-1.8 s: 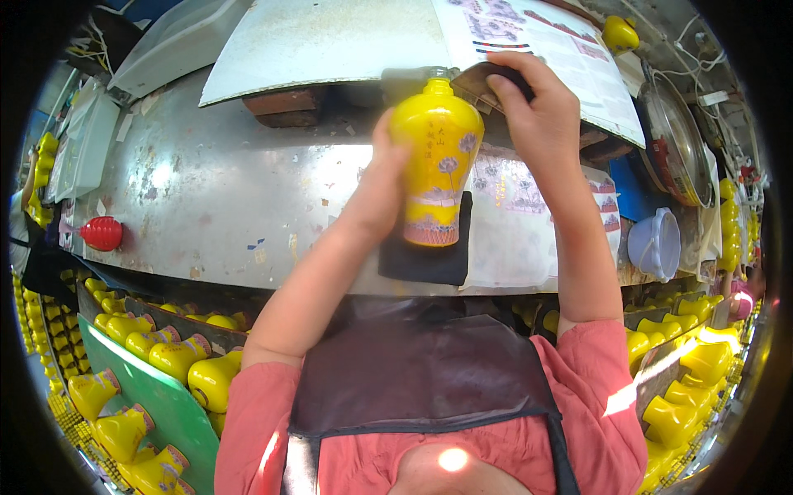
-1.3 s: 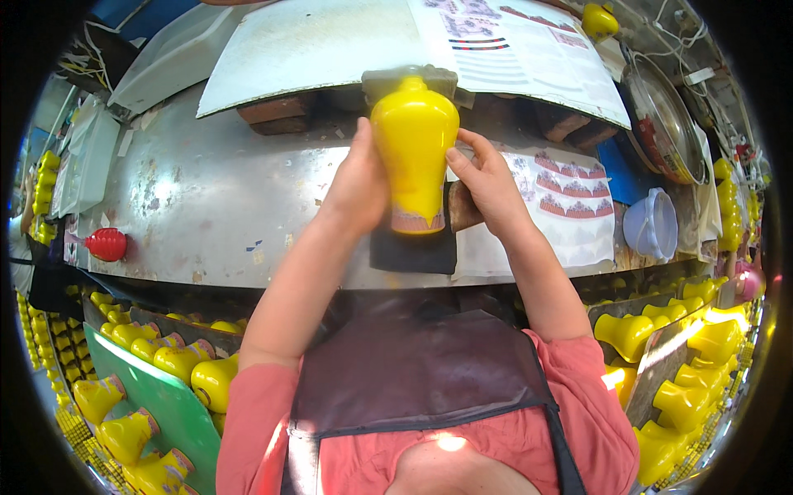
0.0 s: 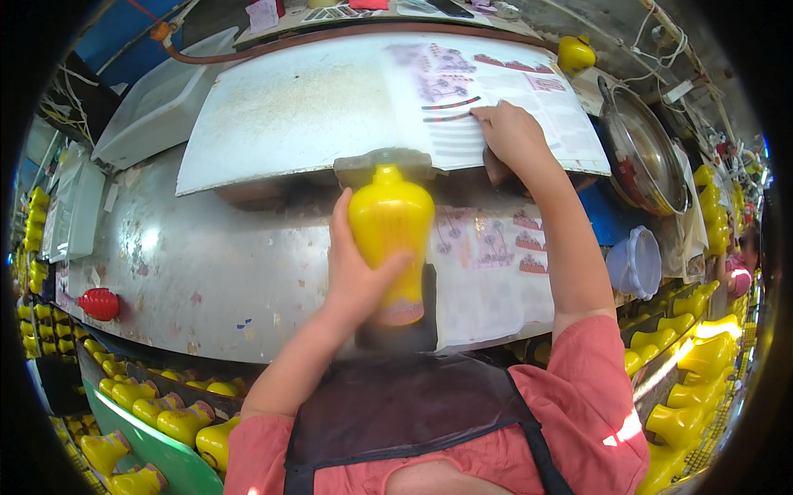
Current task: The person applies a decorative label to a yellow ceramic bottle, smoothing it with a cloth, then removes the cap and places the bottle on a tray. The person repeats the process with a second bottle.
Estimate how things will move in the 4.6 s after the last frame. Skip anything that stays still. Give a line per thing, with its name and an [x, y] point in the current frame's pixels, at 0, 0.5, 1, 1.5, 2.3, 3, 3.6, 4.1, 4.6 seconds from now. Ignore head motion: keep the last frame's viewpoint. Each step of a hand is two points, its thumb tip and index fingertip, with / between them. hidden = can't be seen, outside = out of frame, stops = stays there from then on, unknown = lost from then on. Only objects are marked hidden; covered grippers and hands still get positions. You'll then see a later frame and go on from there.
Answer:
yellow ceramic bottle with decals: [392, 235] [391, 238] [392, 235] [397, 275] [397, 275] [404, 272] [405, 278] stops
thin dark red decal strip: [450, 118] [466, 153] [473, 154] [446, 201] [394, 181] [419, 230] [417, 235] stops
brown pointed scraper: [494, 167] [491, 243] [500, 213] [513, 269] [444, 235] [469, 293] [473, 289] [476, 288] [488, 292]
left hand: [404, 255]/[348, 194] [406, 258]/[348, 193] [390, 235]/[353, 186] [422, 197]/[431, 183] [377, 176]/[371, 185] [393, 229]/[385, 222] [394, 235]/[386, 229] stops
right hand: [486, 123]/[477, 111] [486, 176]/[482, 189] [498, 166]/[492, 176] [464, 198]/[460, 198] [416, 175]/[419, 180] [451, 222]/[452, 220] [441, 219]/[445, 214] [440, 218]/[436, 206] [431, 235]/[425, 213]

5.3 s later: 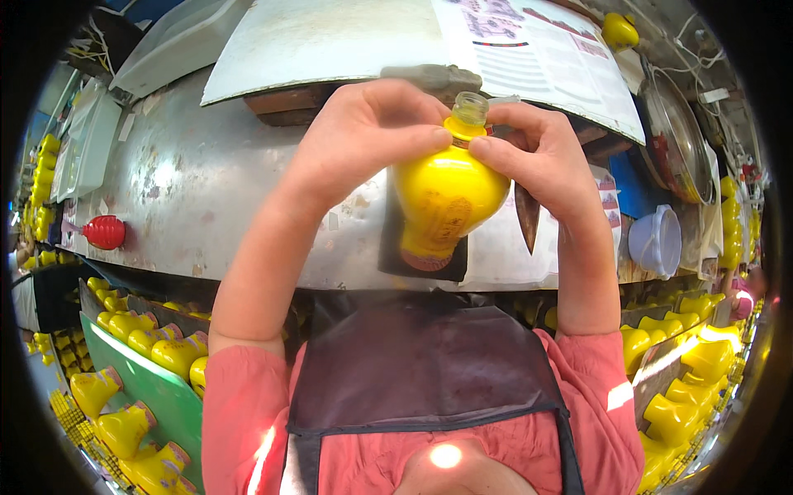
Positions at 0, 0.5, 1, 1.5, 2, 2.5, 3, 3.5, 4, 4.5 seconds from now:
yellow ceramic bottle with decals: [450, 188] [449, 185] [450, 187] [450, 191] [452, 192] [449, 193] [454, 215] [452, 228] [456, 226] [437, 204]
thin dark red decal strip: [461, 142] [459, 145] [461, 147] [462, 148] [462, 150] [455, 152] [463, 171] [454, 178] [444, 186] [437, 170]
brown pointed scraper: [528, 215] [529, 219] [530, 222] [530, 222] [526, 225] [522, 230] [516, 254] [510, 266] [523, 262] [514, 215]
left hand: [443, 139]/[435, 130] [435, 128]/[430, 125] [437, 126]/[441, 123] [427, 148]/[433, 137] [436, 138]/[445, 132] [434, 130]/[450, 119] [469, 151]/[464, 123] [460, 188]/[460, 145] [446, 173]/[447, 152] [419, 174]/[428, 129]
right hand: [474, 147]/[471, 128] [476, 148]/[474, 129] [477, 151]/[476, 130] [478, 154]/[477, 131] [477, 160]/[478, 134] [471, 156]/[473, 136] [489, 159]/[486, 149] [487, 174]/[489, 169] [505, 173]/[497, 154] [464, 148]/[456, 137]

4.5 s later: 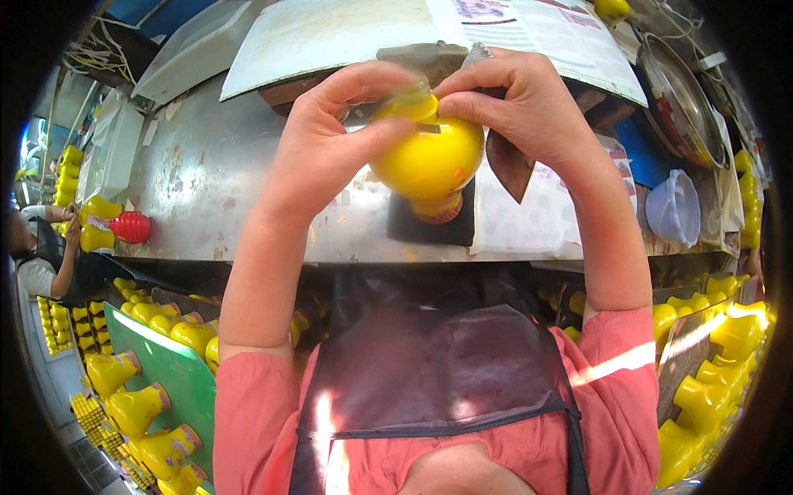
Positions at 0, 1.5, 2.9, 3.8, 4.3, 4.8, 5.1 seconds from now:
thin dark red decal strip: [429, 127] hidden hidden hidden [424, 109] [429, 111] [435, 103]
brown pointed scraper: [509, 163] [497, 203] [513, 155] [513, 157] [505, 176] [510, 181] [520, 177]
left hand: [407, 124]/[411, 86] [425, 119]/[418, 86] [430, 92]/[426, 61] [430, 99]/[425, 60] [406, 97]/[418, 62] [408, 100]/[422, 63] [403, 94]/[421, 57]
right hand: [451, 104]/[444, 96] [451, 114]/[460, 112] [452, 86]/[452, 86] [452, 91]/[451, 90] [443, 100]/[456, 97] [450, 109]/[463, 102] [470, 88]/[467, 73]

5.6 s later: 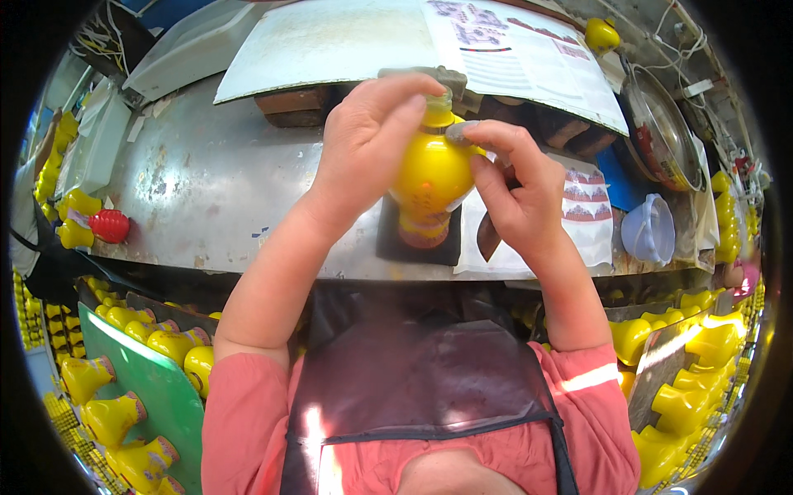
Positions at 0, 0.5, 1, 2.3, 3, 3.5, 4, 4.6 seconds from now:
yellow ceramic bottle with decals: [430, 171] [433, 178] [433, 178] [429, 190] [430, 184] [435, 178] [437, 185] [443, 184]
thin dark red decal strip: [434, 130] hidden hidden hidden hidden [444, 144] stops
brown pointed scraper: [489, 234] [485, 246] [487, 249] [476, 262] [486, 257] [501, 225] [485, 235] hidden
left hand: [410, 101]/[432, 91] [435, 121]/[438, 98] [451, 129]/[444, 112] [442, 133]/[438, 119] [429, 130]/[434, 101] [427, 145]/[434, 95] [426, 128]/[444, 105] [439, 132]/[432, 117]
right hand: [479, 163]/[469, 133] [467, 167]/[459, 145] [474, 167]/[466, 146] [460, 189]/[448, 173] [477, 177]/[462, 157] [469, 147]/[469, 116] [470, 158]/[474, 137] [468, 164]/[471, 133]

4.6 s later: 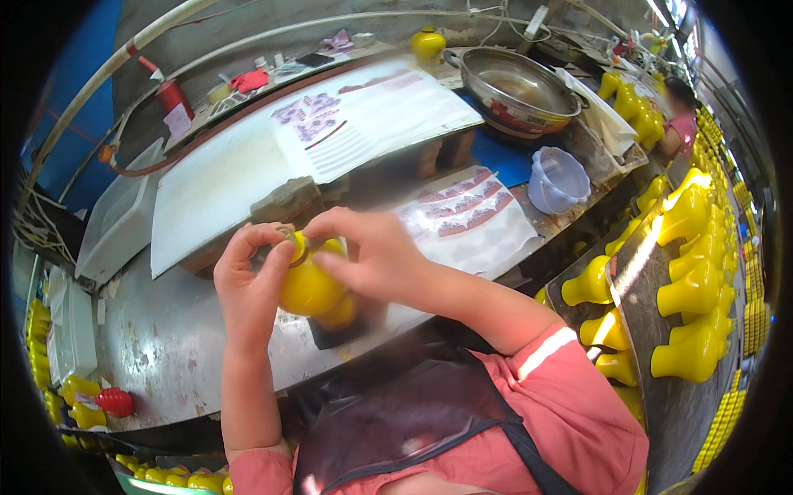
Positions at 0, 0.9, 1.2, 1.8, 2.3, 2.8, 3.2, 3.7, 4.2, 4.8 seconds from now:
yellow ceramic bottle with decals: [313, 282] [316, 281] [316, 271] [320, 269] [343, 268] [332, 284] [189, 415] outside stops
brown pointed scraper: hidden hidden [386, 290] [373, 310] [404, 275] [417, 272] [363, 216] [333, 211] [322, 212] hidden
left hand: [292, 247]/[283, 239] [298, 245]/[285, 236] [291, 242]/[285, 232] [285, 248]/[280, 209] [312, 245]/[302, 234] [291, 276]/[277, 276] [150, 434]/[150, 434] unknown
right hand: [323, 258]/[314, 234] [334, 262]/[320, 248] [333, 239]/[316, 223] [340, 257]/[317, 246] [344, 232]/[326, 203] [353, 245]/[319, 215] [291, 198]/[271, 196] [269, 200]/[260, 204] [261, 205]/[258, 209] [282, 229]/[281, 233]

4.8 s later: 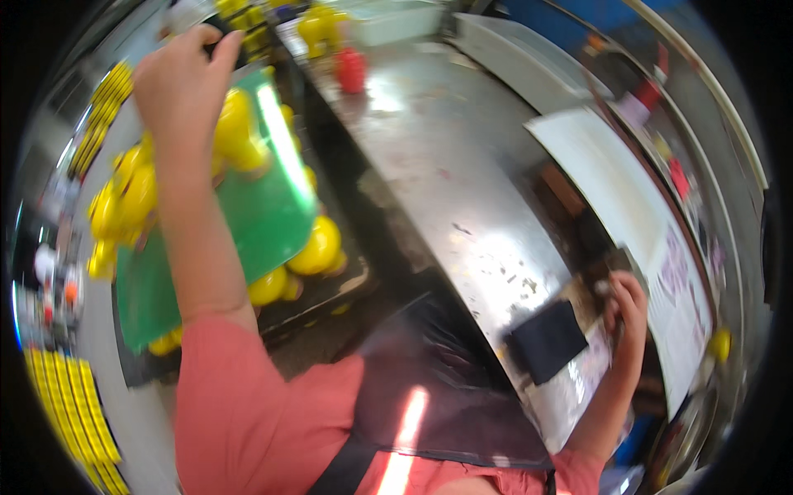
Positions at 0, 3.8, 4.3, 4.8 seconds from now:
right hand: [617, 281]/[610, 277] outside/[635, 485] unknown

